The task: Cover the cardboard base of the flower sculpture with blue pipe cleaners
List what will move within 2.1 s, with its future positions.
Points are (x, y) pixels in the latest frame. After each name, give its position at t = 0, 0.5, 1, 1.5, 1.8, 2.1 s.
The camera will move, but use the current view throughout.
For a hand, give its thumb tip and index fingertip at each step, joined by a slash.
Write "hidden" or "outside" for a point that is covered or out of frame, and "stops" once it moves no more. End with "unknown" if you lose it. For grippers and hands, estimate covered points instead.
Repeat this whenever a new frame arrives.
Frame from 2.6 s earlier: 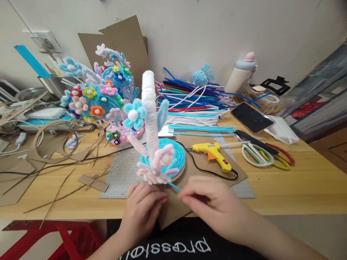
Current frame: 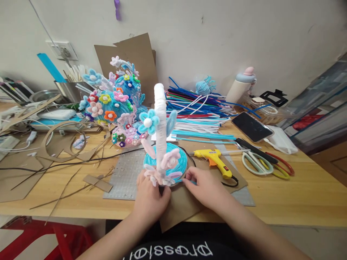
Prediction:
flower sculpture with round blue base: (164, 162) (164, 160) (163, 160) (164, 162) (170, 178) (170, 174)
light blue pipe cleaner: (180, 181) (185, 181) (181, 185) (181, 186) (194, 205) (200, 193)
left hand: (169, 180)/(164, 172) (163, 191)/(166, 174) (165, 187)/(167, 176) (160, 189)/(156, 162) (167, 212)/(157, 168) (168, 206)/(155, 161)
right hand: (183, 179)/(186, 179) (185, 182)/(185, 168) (181, 187)/(177, 161) (178, 188)/(178, 157) (189, 209)/(185, 176) (203, 195)/(188, 173)

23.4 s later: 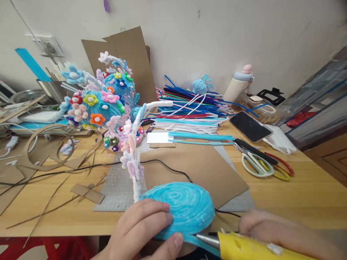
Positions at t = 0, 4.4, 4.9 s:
left hand: (168, 236)/(176, 239) (162, 231)/(179, 234) (156, 223)/(171, 228)

